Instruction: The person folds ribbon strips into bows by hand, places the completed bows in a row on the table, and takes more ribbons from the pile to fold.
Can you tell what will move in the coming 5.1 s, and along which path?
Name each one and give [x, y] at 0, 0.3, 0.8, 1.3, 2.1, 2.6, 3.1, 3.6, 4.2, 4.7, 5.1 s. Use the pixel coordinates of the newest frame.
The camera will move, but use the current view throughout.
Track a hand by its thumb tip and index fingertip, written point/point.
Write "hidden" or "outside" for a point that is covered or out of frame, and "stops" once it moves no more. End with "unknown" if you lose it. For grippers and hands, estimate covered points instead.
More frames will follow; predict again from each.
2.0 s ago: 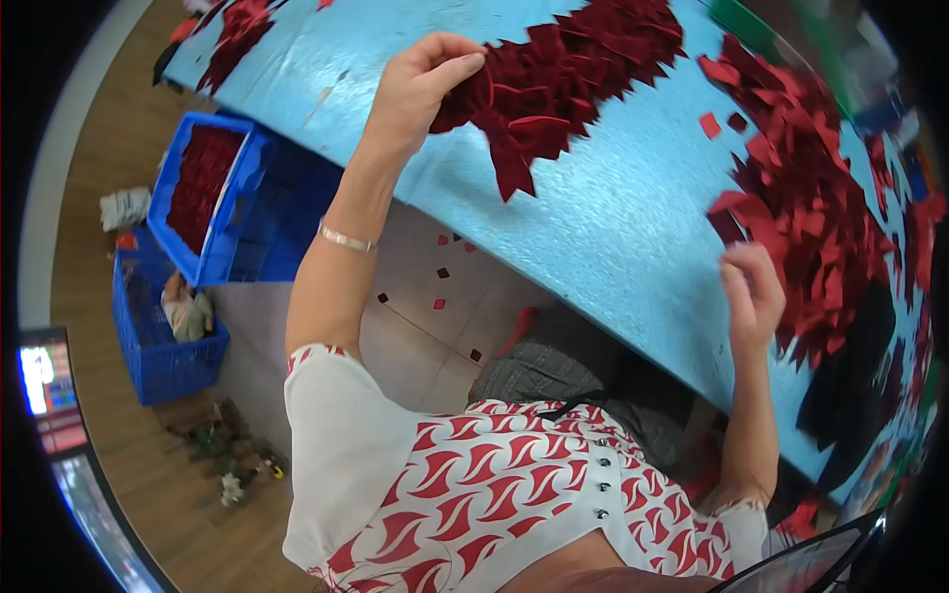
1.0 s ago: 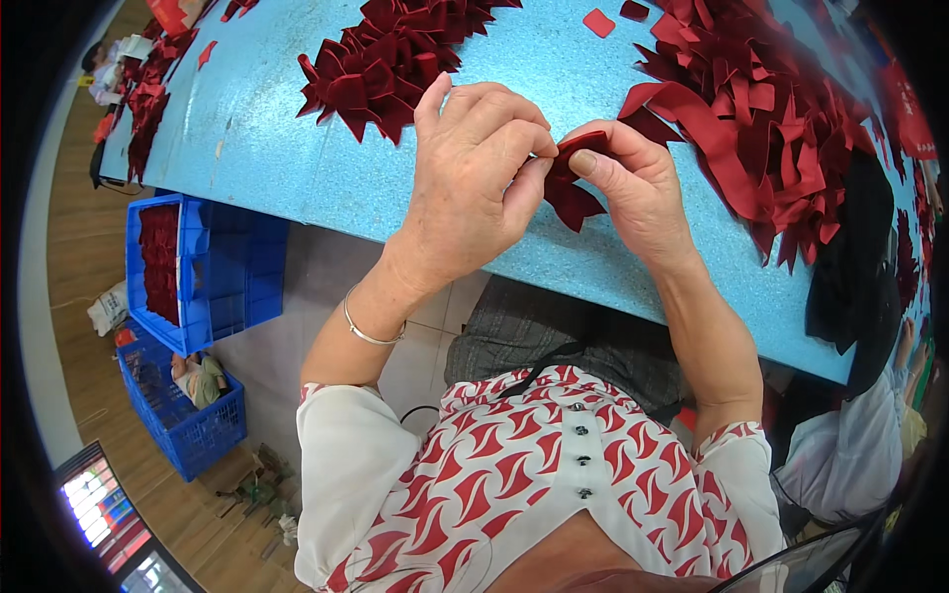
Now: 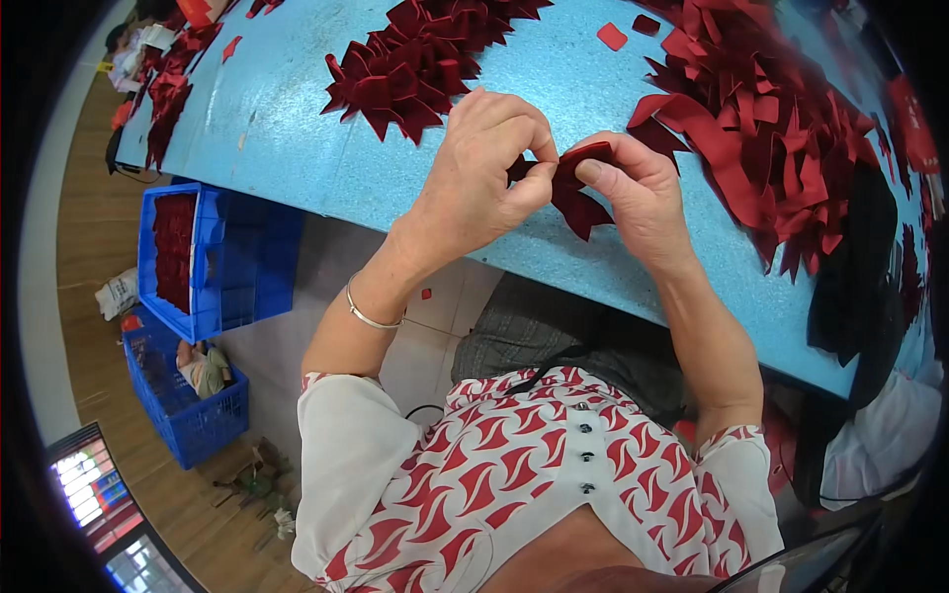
dark red velvet bow: [564, 181] [569, 191] [572, 190] [570, 190] [571, 193] [570, 191] [590, 185] [550, 201] [544, 193] [558, 189] [547, 197]
left hand: [541, 167]/[540, 158] [544, 171]/[544, 166] [545, 168]/[546, 162] [538, 172]/[540, 165] [547, 179]/[540, 173] [539, 177]/[537, 169] [566, 182]/[552, 174] [532, 195]/[526, 183] [533, 179]/[528, 176] [540, 198]/[541, 179] [538, 210]/[535, 186]
right hand: [588, 169]/[572, 158] [587, 180]/[573, 165] [586, 174]/[575, 161] [584, 180]/[574, 159] [586, 180]/[586, 154] [589, 180]/[587, 152] [599, 164]/[594, 140] [558, 176]/[552, 176] [553, 180]/[556, 178] [570, 172]/[566, 171] [556, 187]/[556, 188]

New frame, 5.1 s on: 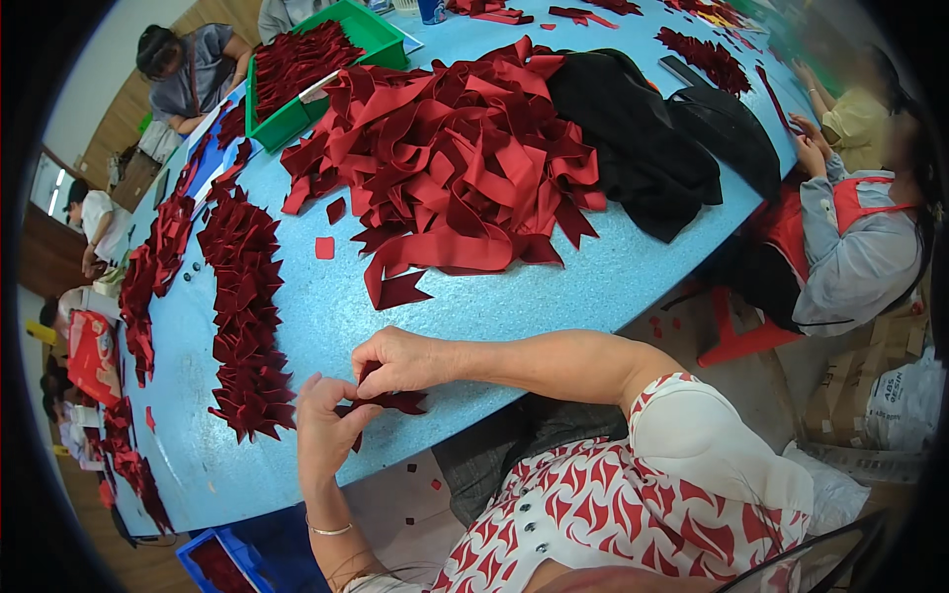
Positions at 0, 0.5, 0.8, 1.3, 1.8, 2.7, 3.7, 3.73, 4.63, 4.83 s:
dark red velvet bow: [371, 400] [376, 402] [371, 407] [374, 418] [364, 391] [351, 384] [381, 394] stops
left hand: [376, 411]/[360, 401] [374, 419]/[354, 412] [378, 418]/[358, 411] [381, 424]/[363, 417] [364, 401]/[356, 389] [345, 400]/[333, 379] [370, 383]/[366, 383] [369, 383]/[366, 383] [374, 385]/[370, 384] [367, 379]/[363, 376]
right hand: [366, 393]/[371, 390] [365, 398]/[375, 392] [372, 405]/[376, 396] [377, 410]/[377, 405] [367, 382]/[361, 376] [366, 374]/[355, 366] [384, 382]/[381, 379] [384, 382]/[381, 379] [389, 387]/[385, 382] [390, 388]/[386, 383]

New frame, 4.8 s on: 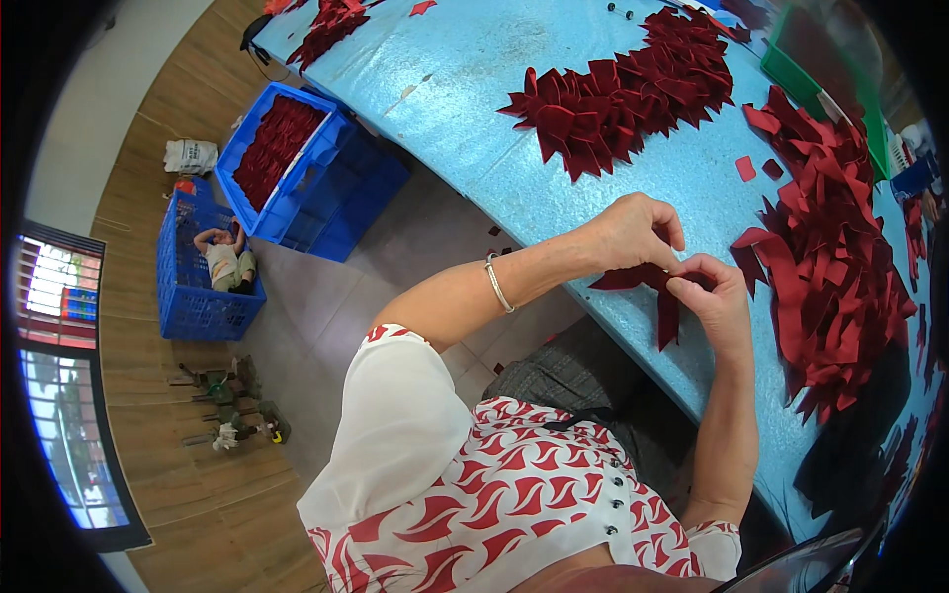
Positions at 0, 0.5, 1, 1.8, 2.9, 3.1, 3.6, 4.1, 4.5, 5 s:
dark red velvet bow: [657, 277] [673, 271] [675, 260] [668, 258] [525, 149] [529, 156] [517, 168] [514, 170] [526, 176] [548, 155]
dark red velvet bow: [559, 127] [559, 127] [559, 127] [559, 127] [559, 127] [567, 127] [565, 113] [570, 112] [576, 140] [578, 142]
left hand: [676, 258]/[673, 251] [671, 251]/[668, 246] [658, 207]/[661, 217] [656, 249]/[658, 235] [519, 146]/[526, 130] [523, 152]/[530, 141] [514, 169]/[521, 160] [511, 168]/[518, 161] [521, 172]/[530, 167] [546, 120]/[548, 113]
right hand: [674, 284]/[676, 278] [690, 277]/[690, 268] [686, 271]/[683, 263] [686, 259]/[681, 250] [646, 203]/[645, 201] [612, 139]/[618, 131] [588, 114]/[591, 106] [607, 101]/[605, 89] [611, 130]/[613, 119] [615, 133]/[617, 121]

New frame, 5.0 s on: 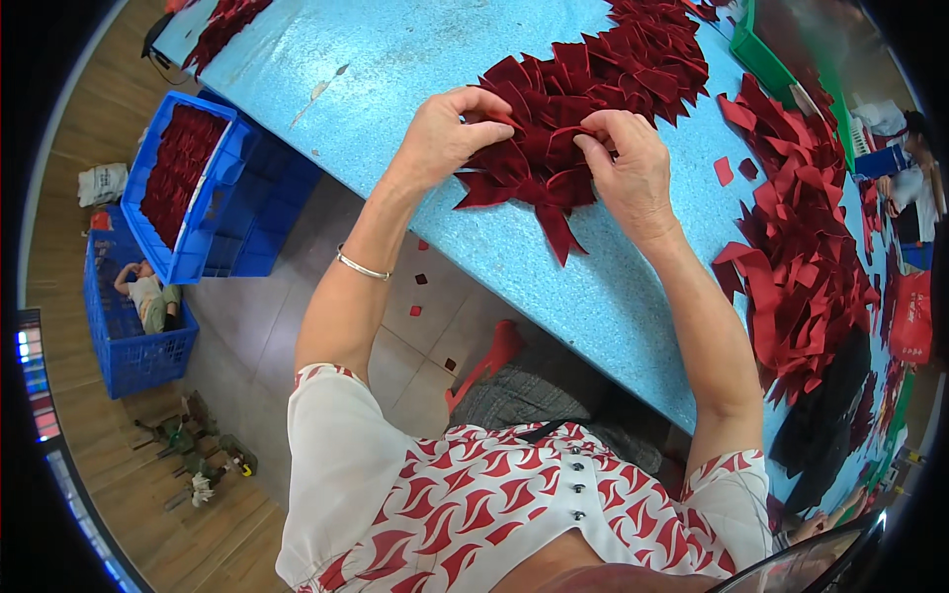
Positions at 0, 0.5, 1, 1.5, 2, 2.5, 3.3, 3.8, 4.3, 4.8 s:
dark red velvet bow: [526, 190] [526, 190] [522, 191] [531, 159] [522, 145] [532, 157] stops
left hand: [501, 123]/[503, 112] [496, 86]/[496, 83] [492, 196]/[519, 182] [486, 164]/[514, 147] [480, 156]/[502, 139] [613, 222]/[633, 214] [720, 206]/[712, 208] [722, 214]/[718, 215] [711, 211]/[712, 209] [698, 192]/[696, 194]
right hand: [588, 137]/[592, 125] [604, 143]/[607, 125] [649, 260]/[654, 248] [635, 254]/[642, 246] [622, 245]/[629, 243] [631, 234]/[640, 230] [711, 226]/[710, 212] [730, 231]/[731, 214] [720, 231]/[721, 214] [770, 440]/[776, 431]

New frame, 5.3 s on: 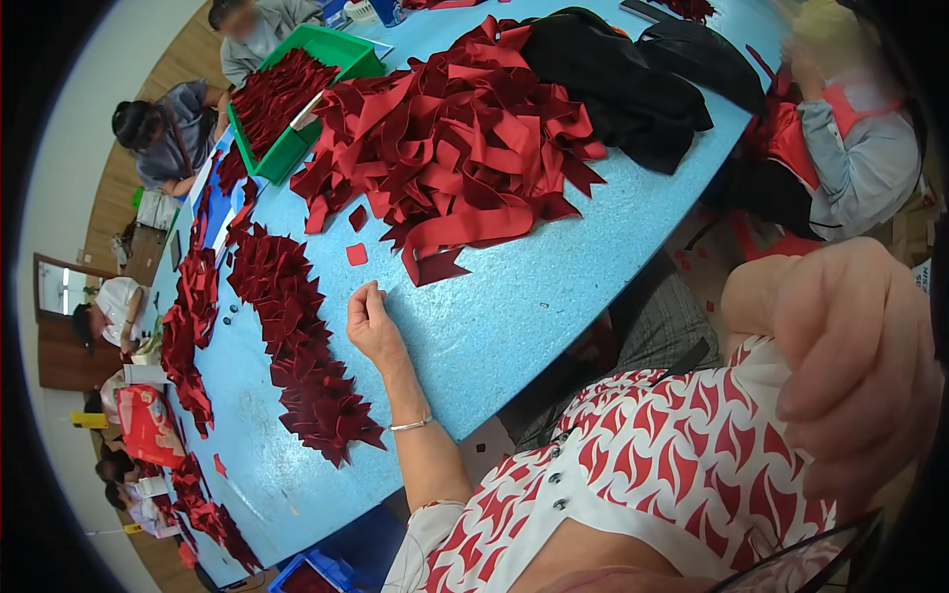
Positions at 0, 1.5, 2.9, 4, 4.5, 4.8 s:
left hand: [371, 287]/[374, 285] [385, 277]/[387, 277] [413, 279]/[412, 279] [425, 281]/[421, 281] stops
right hand: [798, 516]/[842, 495] [494, 554]/[421, 513] [256, 255]/[249, 248] [248, 220]/[247, 219] [262, 260]/[259, 261] [265, 260]/[259, 260]

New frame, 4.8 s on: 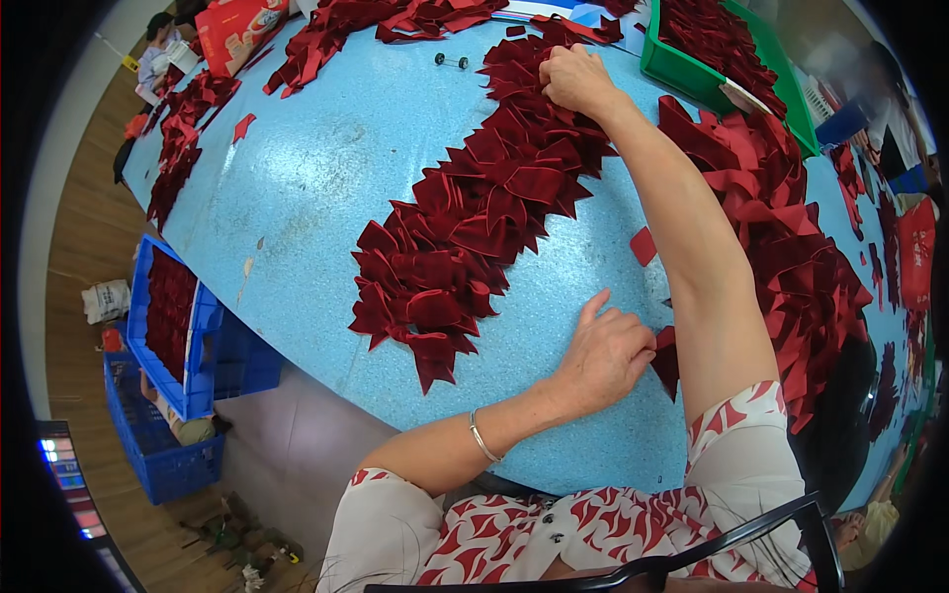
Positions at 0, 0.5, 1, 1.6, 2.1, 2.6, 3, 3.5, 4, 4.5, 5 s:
small bunch of dark red velvet bows: [537, 71] [541, 60] [539, 58] [604, 223] [655, 330] [671, 345] [668, 358] [663, 329] [666, 335] [682, 371] [692, 386]
left hand: [646, 354]/[645, 350] [647, 354]/[647, 350] [647, 352]/[649, 349] [609, 262]/[616, 246] [624, 280]/[624, 279] [642, 313]/[640, 301] [651, 347]/[652, 330] [636, 301]/[639, 292] [630, 290]/[638, 289] [647, 312]/[652, 308] [622, 338]/[635, 313]
right hand: [549, 83]/[543, 75] [562, 62]/[556, 49] [562, 54]/[564, 35] [648, 246]/[628, 196] [685, 323]/[685, 299] [680, 319]/[673, 309] [668, 323]/[661, 311] unknown

